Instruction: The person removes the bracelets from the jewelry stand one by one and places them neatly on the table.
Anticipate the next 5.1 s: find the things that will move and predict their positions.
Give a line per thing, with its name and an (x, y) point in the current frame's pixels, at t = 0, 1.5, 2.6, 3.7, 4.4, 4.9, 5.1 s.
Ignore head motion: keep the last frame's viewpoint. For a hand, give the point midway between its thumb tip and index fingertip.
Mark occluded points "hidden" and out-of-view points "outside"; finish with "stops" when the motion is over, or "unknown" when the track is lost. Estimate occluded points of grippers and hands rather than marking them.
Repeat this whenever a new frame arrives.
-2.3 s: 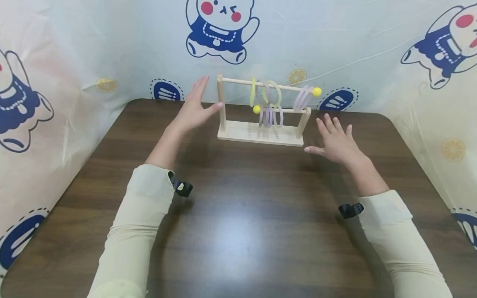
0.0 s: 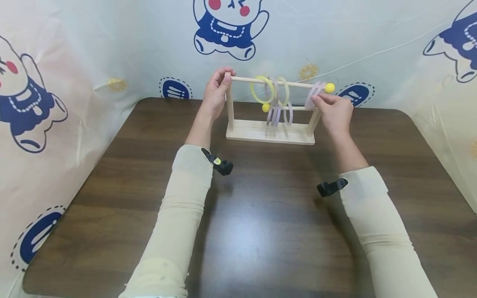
pale purple bracelet: (317, 95) (322, 94) (330, 90) (340, 84) (335, 83) (324, 89) (318, 92)
right hand: (310, 94) (318, 94) (325, 91) (333, 90) (329, 89) (320, 93) (316, 94)

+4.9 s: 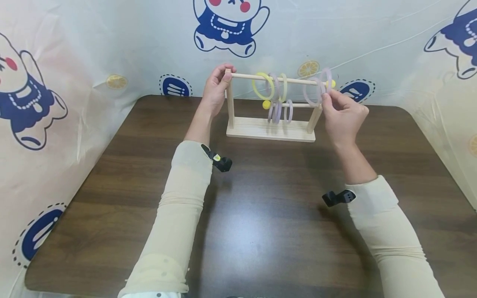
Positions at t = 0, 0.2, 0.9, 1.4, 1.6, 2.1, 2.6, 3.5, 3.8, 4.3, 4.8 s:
pale purple bracelet: (324, 85) (318, 89) (300, 98) (288, 107) (284, 110) (273, 119) (266, 130) (257, 144) (256, 149) (254, 154) (254, 156)
right hand: (321, 90) (316, 91) (298, 102) (290, 109) (286, 111) (277, 119) (270, 130) (260, 143) (259, 146) (257, 151) (257, 153)

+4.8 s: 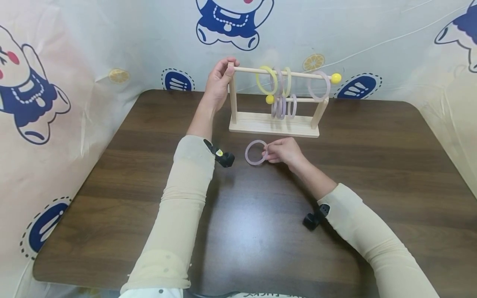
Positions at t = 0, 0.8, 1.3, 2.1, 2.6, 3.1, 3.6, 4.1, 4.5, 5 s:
right hand: (259, 149) (261, 151) (262, 150) (273, 142) (281, 134) (286, 127) (293, 120) (302, 113) (314, 102) (321, 92)

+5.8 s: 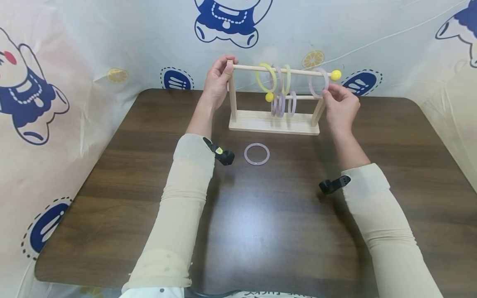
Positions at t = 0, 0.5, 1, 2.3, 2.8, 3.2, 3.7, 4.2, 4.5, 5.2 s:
pale purple bracelet: (319, 83) (318, 83) (319, 83) (326, 80) (330, 80) (333, 79) (335, 78) (341, 80) (345, 79) (349, 72)
right hand: (318, 86) (318, 86) (319, 86) (327, 85) (329, 84) (332, 83) (333, 84) (334, 84) (335, 85) (340, 80)

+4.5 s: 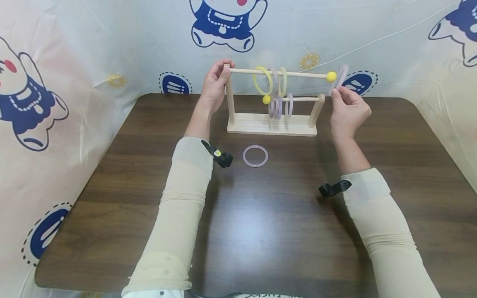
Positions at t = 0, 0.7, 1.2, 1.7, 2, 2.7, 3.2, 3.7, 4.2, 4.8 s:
pale purple bracelet: (340, 80) (343, 73) (338, 68) (331, 71) (323, 77) (311, 87) (306, 94) (297, 102) (295, 109) (291, 116)
right hand: (330, 86) (334, 82) (334, 78) (331, 81) (329, 83) (318, 91) (311, 97) (303, 103) (300, 110) (297, 117)

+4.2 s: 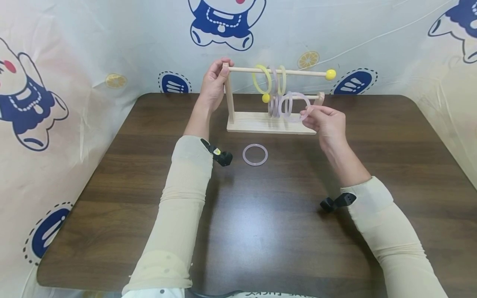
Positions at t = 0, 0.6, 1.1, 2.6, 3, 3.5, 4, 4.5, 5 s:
pale purple bracelet: (294, 108) (291, 114) (285, 126) (281, 141) (280, 145) (280, 150) (282, 154) stops
right hand: (299, 108) (296, 116) (290, 125) (286, 137) (284, 141) (283, 145) (286, 149) stops

